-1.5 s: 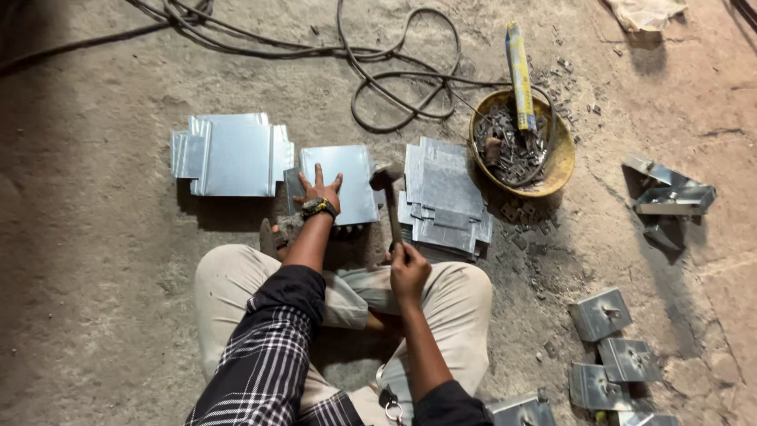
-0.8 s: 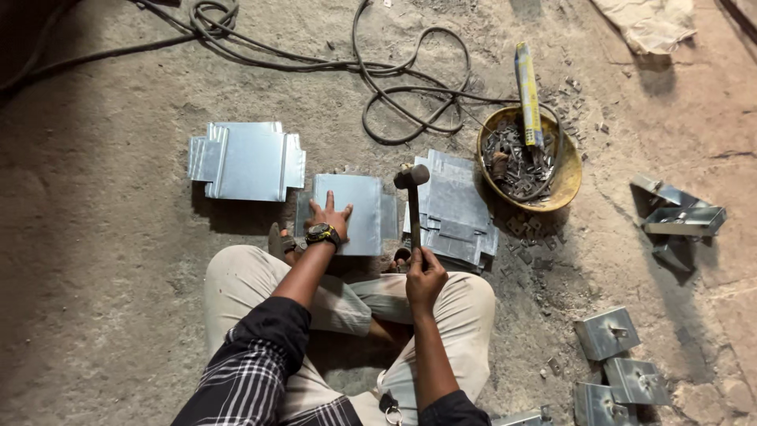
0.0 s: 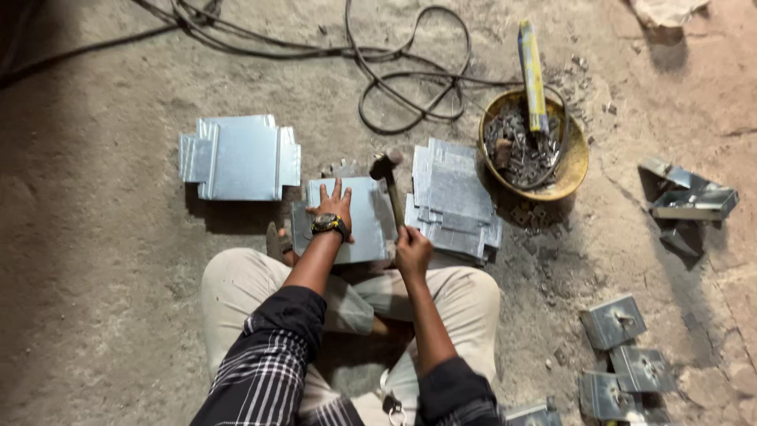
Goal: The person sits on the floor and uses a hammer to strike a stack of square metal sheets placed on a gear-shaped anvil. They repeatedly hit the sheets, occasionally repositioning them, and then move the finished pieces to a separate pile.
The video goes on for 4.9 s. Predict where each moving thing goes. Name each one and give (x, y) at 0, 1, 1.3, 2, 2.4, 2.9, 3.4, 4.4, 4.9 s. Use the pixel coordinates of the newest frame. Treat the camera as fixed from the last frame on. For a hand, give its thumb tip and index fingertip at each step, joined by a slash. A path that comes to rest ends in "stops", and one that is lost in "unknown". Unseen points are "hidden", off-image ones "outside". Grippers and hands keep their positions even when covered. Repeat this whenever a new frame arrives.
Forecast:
hammer with wooden handle: (393, 192) (392, 190) (404, 191) (395, 194) (391, 195) (397, 192) (398, 196) (406, 201) (390, 216)
square metal sheet with side tabs: (345, 219) (343, 211) (342, 216) (340, 213) (339, 202) (340, 205) (339, 203) (341, 198) (344, 210)
left hand: (351, 245)/(350, 185) (353, 242)/(347, 181) (352, 242)/(347, 180) (348, 235)/(347, 175) (350, 232)/(346, 172) (348, 228)/(346, 169) (347, 228)/(345, 169) (348, 225)/(346, 166) (351, 229)/(349, 172)
right hand: (402, 223)/(398, 225) (400, 229)/(397, 225) (406, 230)/(404, 224) (408, 232)/(404, 227) (402, 233)/(400, 227) (407, 231)/(407, 226) (409, 242)/(407, 235) (409, 243)/(407, 233) (402, 245)/(402, 235)

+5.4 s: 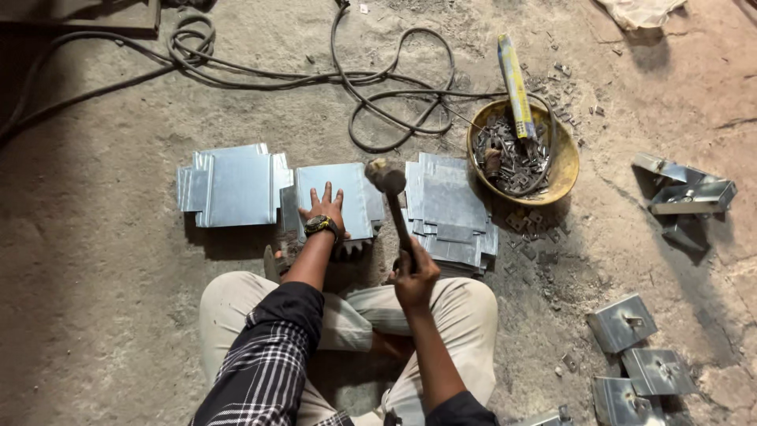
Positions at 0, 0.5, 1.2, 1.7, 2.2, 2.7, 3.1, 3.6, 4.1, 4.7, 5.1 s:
hammer with wooden handle: (394, 206) (387, 207) (396, 202) (396, 196) (388, 184) (406, 197) (404, 195) (411, 210) (403, 215) (394, 220) (396, 224)
left hand: (350, 235)/(341, 184) (350, 231)/(340, 182) (347, 240)/(334, 190) (341, 243)/(330, 193) (340, 245)/(330, 194) (339, 244)/(331, 194) (337, 243)/(332, 194) (339, 239)/(333, 191) (340, 237)/(333, 189) stops
right hand: (404, 247)/(407, 233) (398, 249)/(401, 236) (410, 249)/(410, 236) (402, 235)/(404, 224) (400, 231)/(401, 217) (407, 251)/(410, 234) (407, 253)/(410, 234) (407, 258)/(415, 238) (413, 257)/(412, 241) stops

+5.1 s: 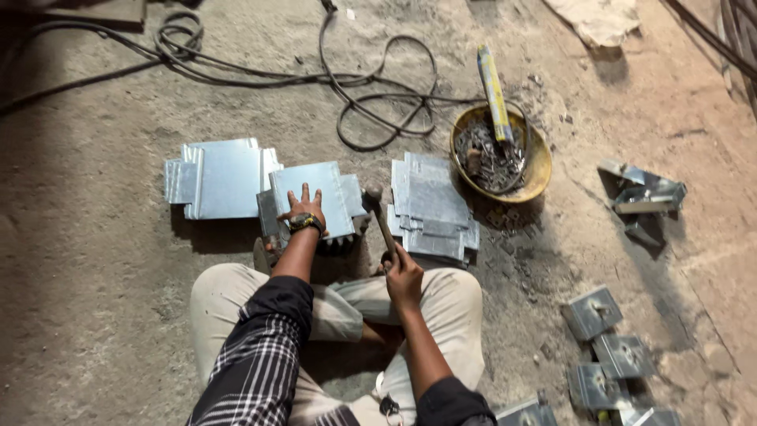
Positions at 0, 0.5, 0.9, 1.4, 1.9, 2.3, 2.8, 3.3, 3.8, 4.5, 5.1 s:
hammer with wooden handle: (381, 220) (382, 208) (399, 210) (418, 210) (408, 210) (372, 217) (371, 224) (393, 197) (366, 212) (391, 203) (400, 201)
square metal sheet with side tabs: (310, 201) (314, 198) (319, 194) (314, 216) (300, 206) (317, 223) (323, 224) (324, 236) (328, 239) (332, 234) (331, 220)
left hand: (328, 233)/(319, 185) (338, 228)/(325, 185) (349, 219)/(316, 194) (320, 214)/(285, 180) (284, 224)/(280, 236) (328, 253)/(331, 263) (312, 235)/(281, 233) (299, 242)/(272, 240) (303, 239)/(279, 238) (306, 230)/(276, 226) (304, 221)/(277, 224)
right hand: (394, 254)/(393, 241) (396, 251)/(397, 236) (411, 254)/(414, 238) (421, 252)/(425, 237) (414, 252)/(417, 239) (386, 251)/(388, 245) (374, 257)/(378, 253) (393, 241)/(390, 233) (379, 233)/(380, 223) (389, 243)/(389, 245) (394, 242)/(388, 248)

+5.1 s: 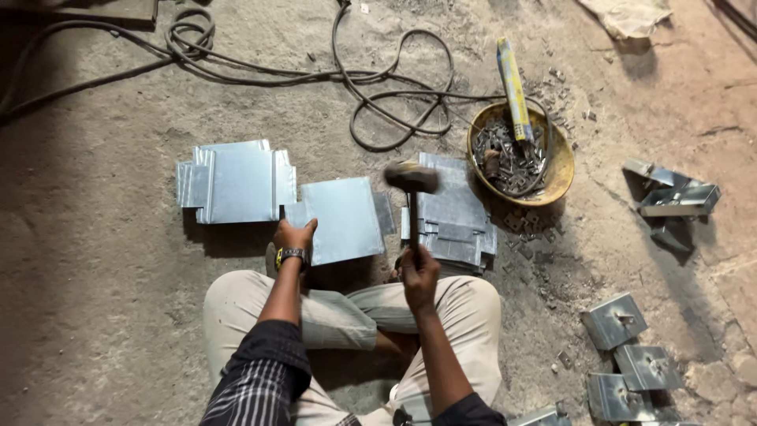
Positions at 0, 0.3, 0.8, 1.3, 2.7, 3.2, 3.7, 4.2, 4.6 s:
hammer with wooden handle: (413, 205) (450, 229) (435, 199) (429, 202) (389, 231) (389, 230) (392, 234) (389, 240) (387, 239)
square metal sheet with side tabs: (342, 220) (340, 221) (340, 212) (339, 217) (339, 210) (336, 205) stops
left hand: (315, 221)/(288, 225) (316, 219)/(290, 223) (314, 216)/(288, 220) (313, 214)/(289, 219) (311, 207)/(287, 213) (307, 203)/(286, 211) (306, 201)/(285, 209) stops
right hand: (407, 247)/(400, 252) (416, 234)/(418, 227) (415, 229)/(415, 220) (420, 235)/(416, 225) (391, 252)/(386, 262) (390, 256)/(388, 264) (392, 261)/(394, 265) (396, 265)/(397, 271) (396, 262)/(394, 273)

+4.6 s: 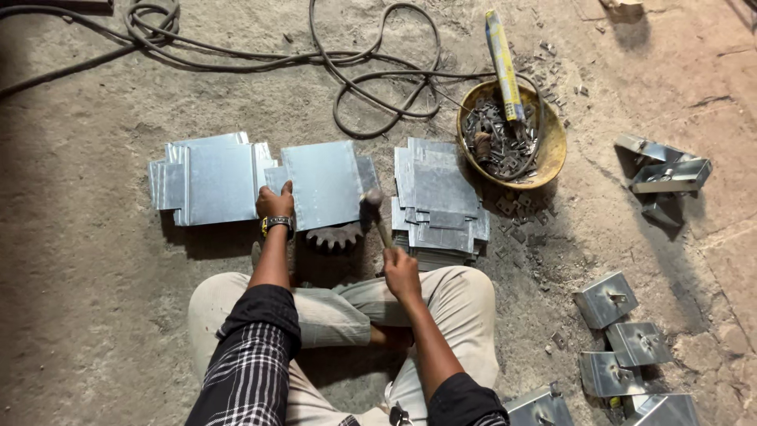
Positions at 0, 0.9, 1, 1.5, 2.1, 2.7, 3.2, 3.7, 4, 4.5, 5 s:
hammer with wooden handle: (380, 222) (393, 223) (401, 217) (397, 203) (402, 203) (379, 212) (376, 200) (381, 198) (385, 206) (412, 206) (402, 210)
square metal sheet with side tabs: (322, 185) (329, 191) (330, 199) (333, 222) (334, 225) (335, 235) (335, 228) (336, 229) (335, 222) (330, 207) (328, 203)
left hand: (292, 181)/(270, 189) (295, 190)/(275, 200) (296, 198)/(276, 207) (300, 218)/(278, 223) (298, 222)/(275, 227) (301, 229)/(279, 234) (299, 228)/(276, 232) (299, 223)/(278, 229) (300, 218)/(280, 224) (293, 206)/(274, 213) (292, 200)/(272, 209)
right hand: (389, 245)/(388, 256) (397, 253)/(391, 264) (403, 251)/(396, 263) (394, 240)/(392, 250) (404, 237)/(394, 244) (391, 235)/(383, 239) (385, 223)/(381, 229) (391, 223)/(386, 230) (395, 236)/(392, 240) (411, 243)/(406, 243) (405, 253)/(397, 253)

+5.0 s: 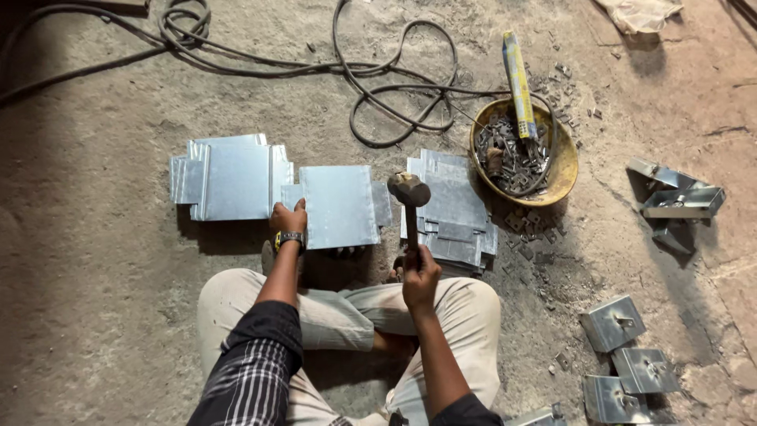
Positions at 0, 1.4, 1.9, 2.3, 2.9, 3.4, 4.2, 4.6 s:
hammer with wooden handle: (410, 215) (422, 211) (404, 214) (391, 231) (378, 216) (372, 218) (384, 224) (414, 250)
square metal sheet with side tabs: (338, 207) (321, 215) (319, 214) (322, 217) (322, 214) (323, 222) (327, 231) (368, 197)
left hand: (303, 202)/(284, 210) (285, 212)/(264, 218) (282, 213)/(264, 220) (284, 214)/(267, 222) (283, 214)/(266, 222) (286, 222)/(269, 228) (289, 229)/(270, 236) (320, 186)/(309, 181)
right hand: (411, 258)/(403, 258) (422, 255)/(415, 258) (407, 257)/(399, 261) (399, 263)/(394, 272) (386, 249)/(379, 250) (388, 242)/(384, 244) (397, 252)/(393, 253) (414, 269)/(407, 275)

